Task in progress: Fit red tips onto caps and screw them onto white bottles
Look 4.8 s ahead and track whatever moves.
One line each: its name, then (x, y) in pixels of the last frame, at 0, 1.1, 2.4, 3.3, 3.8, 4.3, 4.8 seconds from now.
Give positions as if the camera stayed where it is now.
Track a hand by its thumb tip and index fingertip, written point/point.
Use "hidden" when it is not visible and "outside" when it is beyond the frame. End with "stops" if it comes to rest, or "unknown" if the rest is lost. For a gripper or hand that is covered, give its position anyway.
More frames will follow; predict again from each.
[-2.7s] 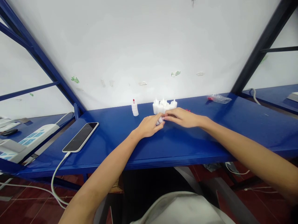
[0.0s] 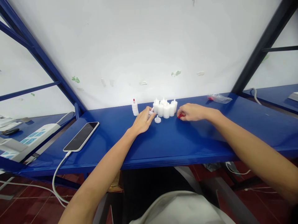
stack of white nozzle caps with red tip: (151, 112) (155, 117) (149, 118) (149, 117) (149, 117) (150, 111) (148, 115)
left hand: (156, 114)/(154, 112) (160, 122)/(158, 114) (160, 118)/(159, 114) (156, 124)/(158, 120) (154, 116)/(150, 121) (155, 113)/(153, 107) (160, 115)/(157, 110)
right hand: (182, 119)/(179, 119) (162, 116)/(160, 117) (160, 113)/(158, 114) (157, 123)/(157, 123) (167, 115)/(170, 120) (177, 116)/(178, 116) (177, 113)/(178, 114)

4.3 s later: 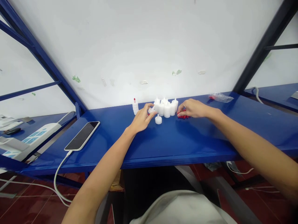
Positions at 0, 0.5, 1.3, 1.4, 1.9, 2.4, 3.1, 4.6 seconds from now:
stack of white nozzle caps with red tip: (151, 110) (149, 114) (151, 117) (151, 118) hidden hidden (150, 114) (158, 114)
left hand: (156, 112)/(154, 106) (161, 114)/(158, 110) (162, 119)/(160, 114) (161, 118)/(159, 110) (161, 126)/(166, 114) (160, 119)/(158, 119) (161, 111)/(159, 107) (164, 118)/(161, 117)
right hand: (178, 115)/(179, 116) (178, 112)/(179, 113) (178, 111)/(179, 111) (175, 109)/(176, 111) (159, 123)/(160, 123) (165, 115)/(171, 121) (180, 118)/(179, 118) (158, 127)/(158, 124)

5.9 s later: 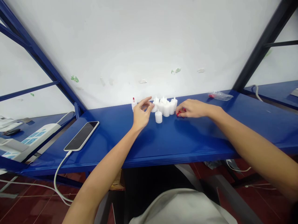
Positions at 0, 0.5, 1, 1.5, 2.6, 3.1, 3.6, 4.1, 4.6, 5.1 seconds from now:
stack of white nozzle caps with red tip: (134, 105) (134, 105) (134, 105) (134, 105) (136, 106) (157, 119) (155, 116) (158, 119) stops
left hand: (154, 104)/(152, 99) (157, 105)/(158, 104) (156, 105)/(152, 107) (157, 114)/(151, 119) (139, 107)/(138, 103) (159, 122)/(160, 119) (156, 120)/(158, 115) (164, 123)/(161, 117) stops
right hand: (180, 116)/(178, 116) (182, 118)/(177, 118) (180, 117)/(177, 117) (180, 115)/(180, 116) (175, 104)/(178, 108) (162, 119)/(164, 120) (174, 108)/(178, 112) (182, 117)/(181, 118) (181, 117)/(180, 117) (166, 117)/(167, 120)

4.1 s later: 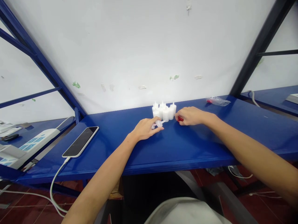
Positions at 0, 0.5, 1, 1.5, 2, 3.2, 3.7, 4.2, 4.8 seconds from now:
stack of white nozzle caps with red tip: (157, 124) (158, 125) (159, 124) (154, 123) hidden (153, 127) (158, 123) (147, 120) (153, 122)
left hand: (164, 128)/(161, 122) (164, 129)/(162, 123) (165, 129)/(162, 123) (156, 124)/(156, 126) (156, 122)/(158, 119) (155, 129)/(154, 134) (162, 127)/(161, 121) (147, 120)/(148, 125) (155, 123)/(155, 123)
right hand: (181, 122)/(180, 123) (180, 122)/(179, 122) (165, 123)/(167, 125) (165, 121)/(166, 121) (165, 116)/(170, 122) (179, 123)/(175, 122) (162, 123)/(165, 126) (162, 121)/(166, 123) (163, 121)/(162, 118)

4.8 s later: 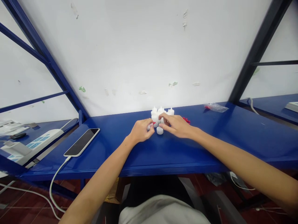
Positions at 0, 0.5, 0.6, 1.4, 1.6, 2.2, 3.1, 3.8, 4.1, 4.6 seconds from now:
white nozzle cap: hidden hidden hidden hidden hidden (158, 121) hidden (157, 127) stops
left hand: (152, 126)/(152, 127) (155, 127)/(156, 127) (153, 125)/(155, 124) (151, 124)/(153, 125) (153, 128)/(154, 127) (150, 122)/(152, 124) (158, 125)/(156, 134) (150, 120)/(149, 127) (151, 121)/(150, 129) (154, 127)/(157, 122)
right hand: (159, 126)/(159, 123) (164, 117)/(170, 125) (169, 115)/(174, 121) (178, 127)/(178, 127) (173, 124)/(173, 124) (163, 120)/(166, 123) (157, 130)/(159, 131) (176, 122)/(177, 123) (176, 127)/(175, 127) (165, 124)/(166, 124)

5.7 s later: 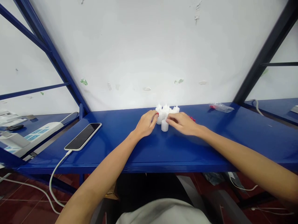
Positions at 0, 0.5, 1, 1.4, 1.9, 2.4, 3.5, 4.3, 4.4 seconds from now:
stack of white nozzle caps with red tip: (155, 116) (159, 123) (158, 117) (157, 112) (160, 112) hidden hidden hidden hidden
white nozzle cap: (165, 129) (165, 129) (165, 129) (165, 129) (165, 129) (165, 129) (165, 129) (174, 133) (174, 133)
white nozzle cap: (165, 127) (165, 127) (165, 127) (165, 127) (165, 127) (165, 127) (165, 127) (174, 131) (174, 131)
white nozzle cap: (165, 125) (165, 125) (165, 125) (165, 125) (165, 125) (165, 125) (165, 125) (174, 127) (173, 127)
white nozzle cap: (165, 122) (165, 121) (165, 119) (165, 118) (165, 118) (165, 118) (165, 118) (173, 124) (172, 123)
left hand: (158, 115)/(159, 118) (161, 125)/(162, 124) (161, 124)/(163, 124) (164, 110)/(163, 111) (165, 111)/(164, 112) (163, 110)/(162, 109) (160, 114)/(161, 113) (177, 123)/(176, 123) (178, 123)/(178, 124)
right hand: (166, 121)/(169, 125) (164, 125)/(165, 127) (169, 118)/(177, 124) (182, 117)/(183, 117) (182, 124)/(178, 124) (181, 123)/(179, 123) (182, 109)/(187, 113) (197, 116)/(188, 115) (197, 117)/(186, 115)

